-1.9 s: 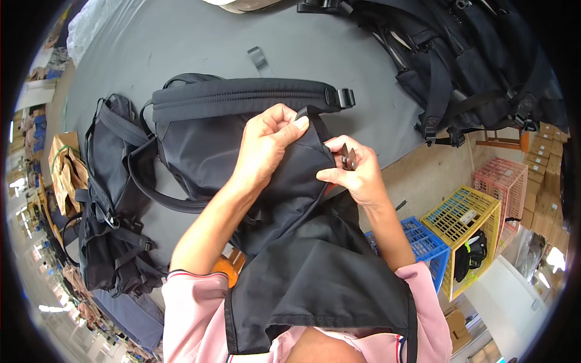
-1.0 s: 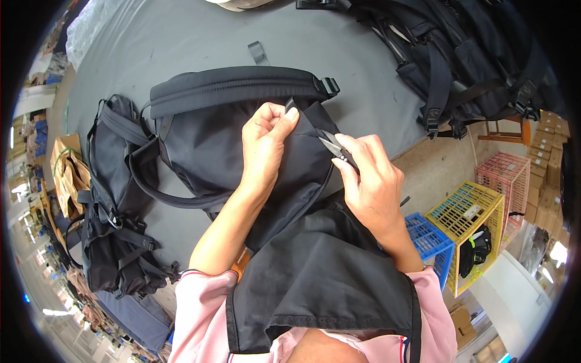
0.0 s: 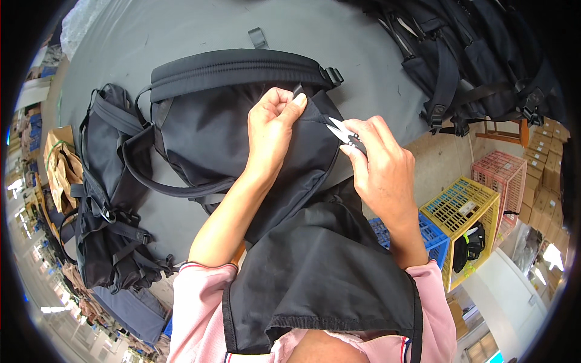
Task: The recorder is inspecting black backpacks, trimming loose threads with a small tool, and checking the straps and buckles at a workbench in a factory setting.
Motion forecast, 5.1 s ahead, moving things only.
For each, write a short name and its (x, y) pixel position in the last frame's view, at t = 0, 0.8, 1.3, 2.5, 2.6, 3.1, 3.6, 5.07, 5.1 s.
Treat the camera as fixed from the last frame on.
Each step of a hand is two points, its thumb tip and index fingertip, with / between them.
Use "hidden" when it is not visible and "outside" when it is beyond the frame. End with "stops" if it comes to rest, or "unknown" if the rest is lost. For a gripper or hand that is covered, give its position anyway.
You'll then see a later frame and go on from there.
black backpack: (243, 141) (246, 137) (245, 139) (250, 134) (249, 133) (251, 132) (249, 135) (237, 133) (236, 134)
thread snips with orange cord: (349, 137) (357, 135) (347, 122) (334, 116) (354, 120) (388, 117) (343, 130) (336, 171) (341, 165)
left hand: (303, 95)/(298, 103) (305, 93)/(299, 100) (305, 93)/(300, 101) (308, 102)/(312, 103) (311, 99)/(312, 105) (311, 95)/(309, 104) (299, 93)/(301, 102) (262, 125)/(269, 105) (262, 126)/(269, 105)
right hand: (348, 147)/(352, 129) (344, 135)/(356, 117) (361, 129)/(352, 113) (328, 124)/(338, 115) (335, 121)/(346, 122) (366, 109)/(370, 118) (321, 139)/(326, 128) (319, 158)/(321, 163) (321, 155)/(322, 161)

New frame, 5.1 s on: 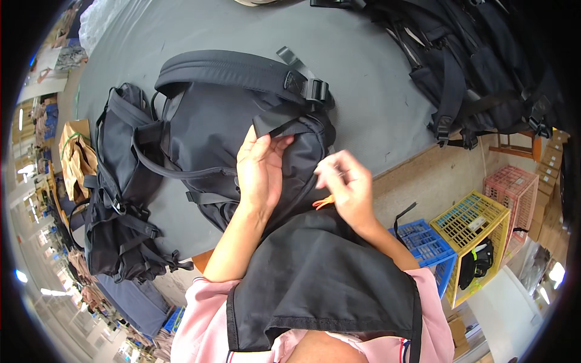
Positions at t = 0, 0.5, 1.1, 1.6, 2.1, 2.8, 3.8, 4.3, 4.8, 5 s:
black backpack: (241, 141) (236, 144) (229, 156) (232, 160) (223, 157) (227, 155) (228, 151) (223, 146) (215, 163) (217, 153)
thread snips with orange cord: (340, 174) (385, 118) (329, 127) (333, 144) (334, 147) (333, 148) (335, 140) (338, 140) (320, 134) (319, 137)
left hand: (265, 133)/(273, 114) (265, 142)/(274, 122) (170, 255)/(184, 244) unknown
right hand: (320, 163)/(321, 169) (359, 114)/(352, 104) (306, 146)/(316, 139) (314, 157)/(321, 153) (314, 158)/(321, 152) (317, 158)/(322, 155) (320, 150)/(327, 146) (319, 148)/(326, 144) (298, 149)/(303, 140) (298, 150)/(301, 141)

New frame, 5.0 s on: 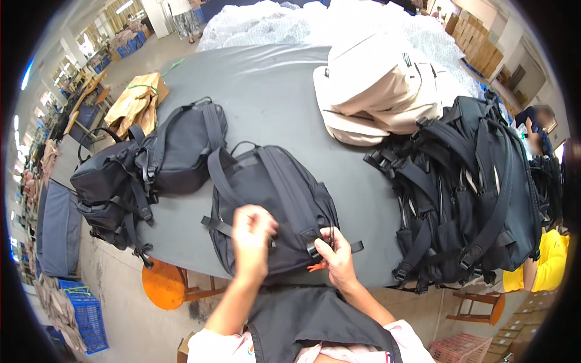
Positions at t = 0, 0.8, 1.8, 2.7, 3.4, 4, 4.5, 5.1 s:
black backpack: (272, 211) (279, 216) (275, 216) (273, 217) (274, 219) (282, 219) stops
thread snips with orange cord: (331, 239) (328, 234) (334, 239) (323, 238) (331, 225) (338, 231) (325, 233) (329, 236)
left hand: (264, 215)/(264, 213) (203, 203)/(172, 155) (318, 251)/(295, 242) (311, 250)/(300, 235) (325, 265)/(316, 251) (314, 241)/(310, 228) (319, 245)/(312, 230) (318, 247)/(311, 232)
right hand: (317, 239)/(320, 236) (315, 240)/(317, 237) (325, 243)/(332, 228) (322, 241)/(325, 231) (314, 230)/(315, 213) (329, 233)/(332, 225) (325, 238)/(328, 228) (326, 241)/(328, 230)

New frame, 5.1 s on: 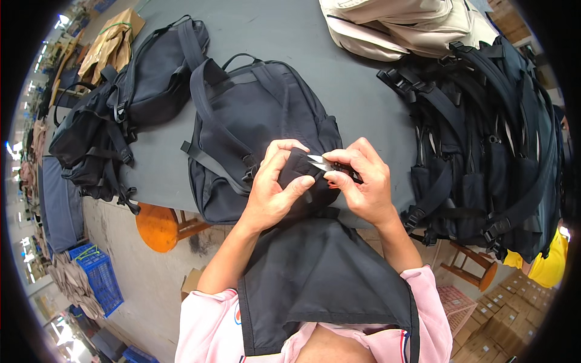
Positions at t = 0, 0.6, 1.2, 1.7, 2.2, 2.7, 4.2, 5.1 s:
black backpack: (261, 142) (272, 146) (268, 146) (275, 142) (289, 142) (285, 138) (279, 142) (278, 140)
thread snips with orange cord: (330, 166) (331, 211) (333, 197) (371, 207) (398, 160) (383, 179) (374, 181) (348, 204)
left hand: (315, 180)/(306, 158) (287, 81)/(259, 68) (258, 95)/(233, 87) (259, 112)/(239, 123) (378, 166)/(382, 159) (349, 154)/(358, 155) (344, 162)/(350, 156) (350, 168)/(359, 154)
right hand: (326, 173)/(329, 157) (316, 208)/(323, 190) (321, 201)/(326, 197) (356, 214)/(356, 204) (381, 154)/(388, 147) (367, 182)/(386, 170) (368, 186)/(379, 174) (350, 191)/(350, 177)

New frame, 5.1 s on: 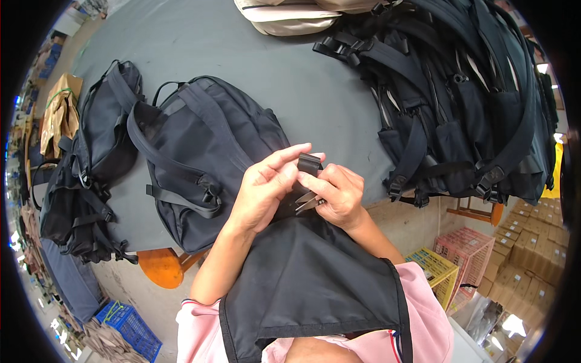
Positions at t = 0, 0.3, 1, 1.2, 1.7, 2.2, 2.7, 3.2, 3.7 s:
thread snips with orange cord: (310, 201) (341, 196) (355, 159) (338, 154) (265, 119) (293, 101) (237, 129) (254, 83) (243, 81)
left hand: (297, 165)/(306, 145) (298, 164)/(302, 144) (300, 188)/(295, 166) (282, 186)/(274, 172) (270, 183)/(263, 168) (201, 159)/(162, 147) (186, 148)/(149, 140) (220, 95)/(215, 90) (220, 87)/(214, 86)
right hand: (311, 185)/(302, 174) (321, 194)/(321, 166) (340, 160)/(349, 146) (318, 153)/(317, 144) (262, 128)/(271, 120) (279, 102)/(276, 102) (230, 139)/(230, 118) (240, 89)/(246, 83) (233, 91)/(236, 92)

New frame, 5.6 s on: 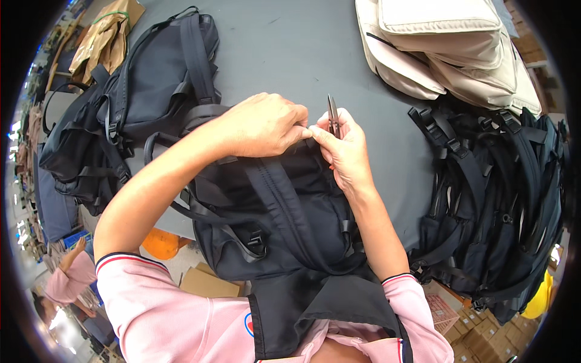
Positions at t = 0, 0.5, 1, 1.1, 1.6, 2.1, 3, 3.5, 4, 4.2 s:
black backpack: (271, 200) (267, 206) (267, 208) (268, 207) (270, 206) (273, 205) (270, 191) (274, 188) (263, 194) (272, 185)
thread snips with orange cord: (334, 120) (329, 189) (304, 197) (303, 196) (308, 197) (311, 197) (338, 191) (403, 172) (390, 127) (384, 140)
left hand: (305, 135)/(293, 128) (291, 160)/(284, 173) (292, 164)/(292, 177) (294, 163)/(294, 178) (291, 163)/(291, 174) (298, 163)/(295, 180) (310, 47)/(315, 26) (221, 164)/(223, 147) (154, 172)/(166, 153) (162, 206)/(159, 156)
right hand: (311, 127)/(321, 124) (320, 193)/(328, 175) (304, 202)/(309, 187) (304, 202)/(307, 189) (309, 204)/(314, 191) (312, 200)/(317, 190) (311, 200)/(321, 189) (379, 190)/(372, 167) (379, 119)/(366, 141) (366, 140)/(359, 147)

